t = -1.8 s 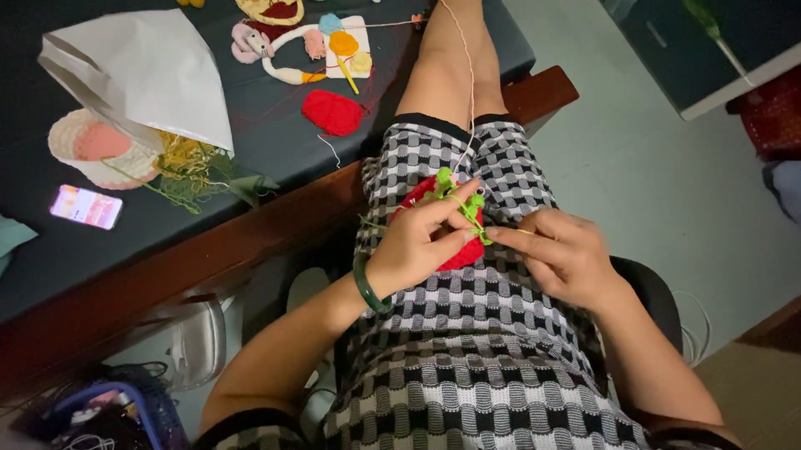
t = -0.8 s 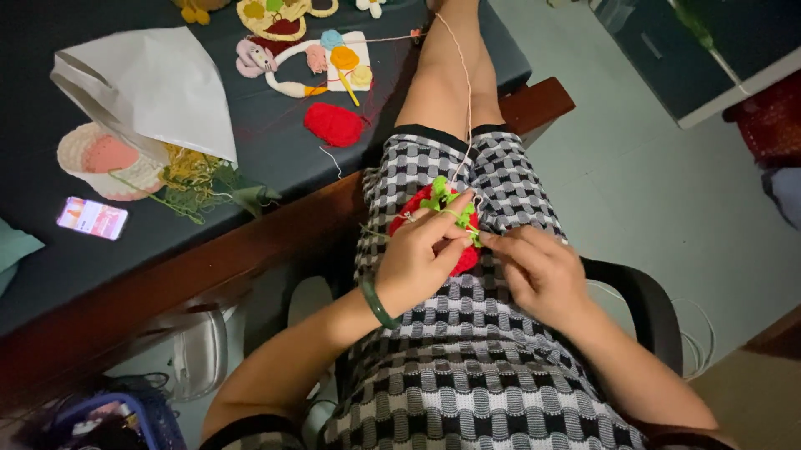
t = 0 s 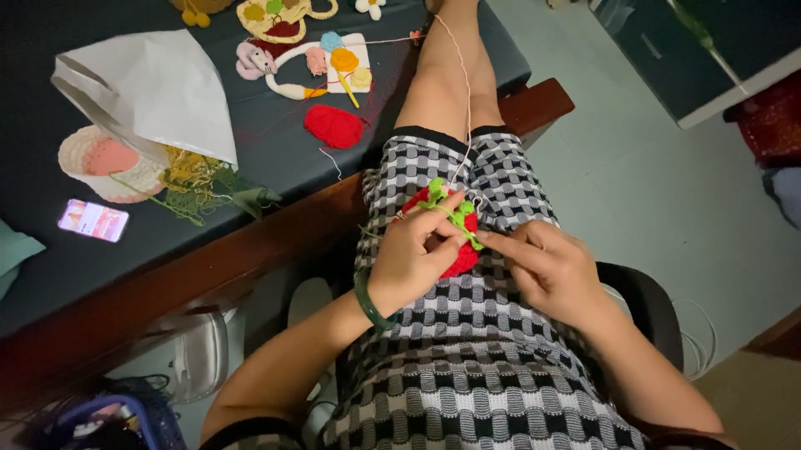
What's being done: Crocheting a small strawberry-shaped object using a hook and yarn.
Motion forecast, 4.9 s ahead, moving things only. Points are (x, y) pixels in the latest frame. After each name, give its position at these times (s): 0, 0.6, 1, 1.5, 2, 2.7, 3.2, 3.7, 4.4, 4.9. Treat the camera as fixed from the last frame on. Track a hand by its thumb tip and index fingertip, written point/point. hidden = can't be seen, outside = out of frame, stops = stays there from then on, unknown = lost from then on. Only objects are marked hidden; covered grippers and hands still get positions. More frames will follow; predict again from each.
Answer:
red and green crocheted strawberry: (457, 224) (455, 226) (451, 221) (445, 213) (456, 229) (458, 224) (446, 217) (457, 230) stops
yellow-handled crochet hook: (498, 235) (492, 247) (487, 252) (487, 262) (492, 247) (493, 253) (496, 266) (491, 243) (492, 252) (496, 260)
left hand: (458, 244)/(466, 219) (462, 247)/(469, 224) (463, 254)/(478, 223) (462, 247)/(464, 250) (452, 252)/(466, 232) (465, 259)/(471, 241) (473, 252)/(481, 242) (462, 248)/(460, 194) (454, 256)/(464, 199) (454, 259)/(473, 202)
right hand: (521, 250)/(489, 239) (495, 254)/(477, 236) (493, 255)/(477, 242) (484, 254)/(478, 242) (488, 253)/(487, 242) (506, 260)/(482, 242) (494, 257)/(487, 244) (498, 253)/(492, 245) (504, 258)/(497, 261) (502, 267)/(491, 257)

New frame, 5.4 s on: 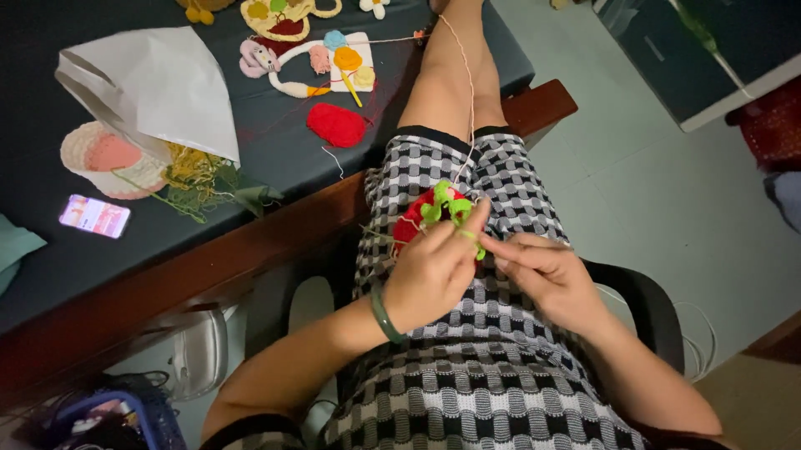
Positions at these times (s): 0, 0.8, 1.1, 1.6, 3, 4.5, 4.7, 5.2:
red and green crocheted strawberry: (444, 215) (461, 224) (462, 223) (457, 219) (467, 226) (461, 230) (459, 229) (467, 236)
yellow-handled crochet hook: (496, 256) (522, 231) (521, 236) (518, 240) (495, 247) (493, 249) (492, 252) (497, 243)
left hand: (467, 249)/(487, 206) (470, 243)/(483, 201) (467, 242)/(482, 214) (467, 247)/(472, 245) (471, 247)/(474, 207) (464, 253)/(480, 223) (465, 248)/(484, 224) (467, 244)/(463, 201)
right hand: (505, 266)/(484, 244) (525, 239)/(500, 229) (540, 238)/(498, 233) (530, 248)/(490, 240) (494, 251)/(488, 239) (498, 250)/(479, 238) (493, 253)/(480, 242) (492, 250)/(495, 228)

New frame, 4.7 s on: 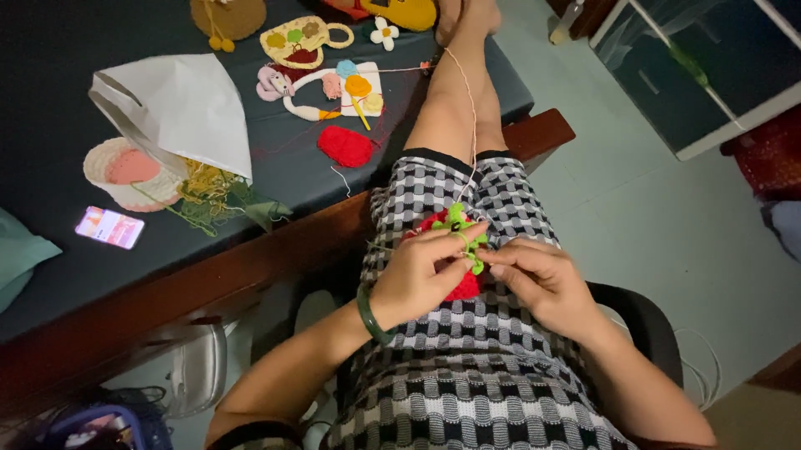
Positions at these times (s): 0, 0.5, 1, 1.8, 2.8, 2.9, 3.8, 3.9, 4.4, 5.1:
yellow-handled crochet hook: (492, 265) (496, 258) (497, 256) (497, 268) (494, 256) (494, 256) (493, 271) (492, 271) (493, 272) (508, 243)
left hand: (466, 260)/(485, 237) (468, 258)/(465, 217) (463, 264)/(457, 195) (470, 266)/(481, 207) (461, 262)/(461, 197) (459, 261)/(460, 198) (460, 272)/(476, 211) (459, 270)/(475, 210) (463, 250)/(469, 244) (459, 251)/(470, 236)
right hand: (493, 266)/(480, 256) (492, 265)/(495, 243) (504, 262)/(496, 253) (502, 274)/(482, 255) (497, 264)/(493, 258) (498, 264)/(495, 259) (504, 278)/(475, 255) (499, 278)/(474, 259) (487, 260)/(474, 225) (514, 246)/(487, 240)

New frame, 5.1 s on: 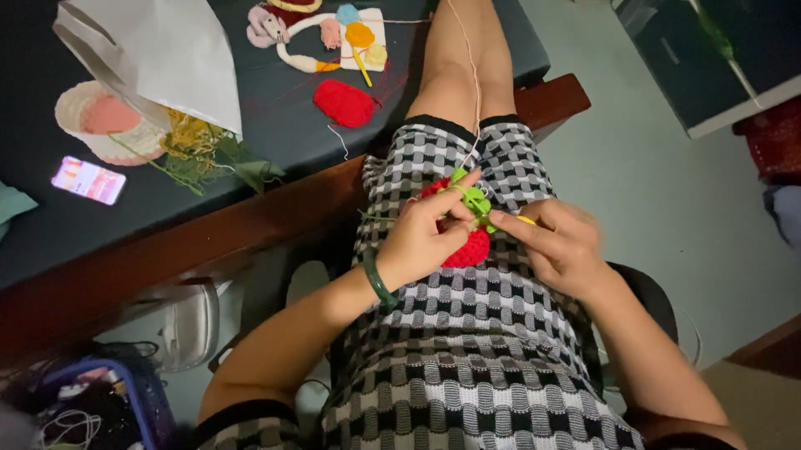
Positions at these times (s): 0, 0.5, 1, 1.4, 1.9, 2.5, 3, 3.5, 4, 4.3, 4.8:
yellow-handled crochet hook: (521, 220) (522, 226) (517, 229) (510, 233) (496, 234) (517, 231) (503, 244) (495, 242) (491, 237) (504, 233) (516, 246)
left hand: (467, 227)/(480, 211) (464, 231)/(480, 214) (467, 235)/(481, 191) (466, 235)/(478, 184) (473, 229)/(469, 172) (461, 233)/(472, 180) (471, 237)/(481, 194) (465, 244)/(486, 208) (477, 234)/(481, 233) (474, 241)/(477, 172) (470, 248)/(490, 189)
right hand: (526, 224)/(498, 216) (536, 230)/(495, 225) (523, 241)/(496, 233) (516, 244)/(496, 239) (499, 234)/(490, 229) (526, 243)/(494, 227) (506, 250)/(487, 234) (498, 245)/(485, 235) (496, 235)/(494, 218) (499, 243)/(500, 231) (514, 249)/(501, 235)

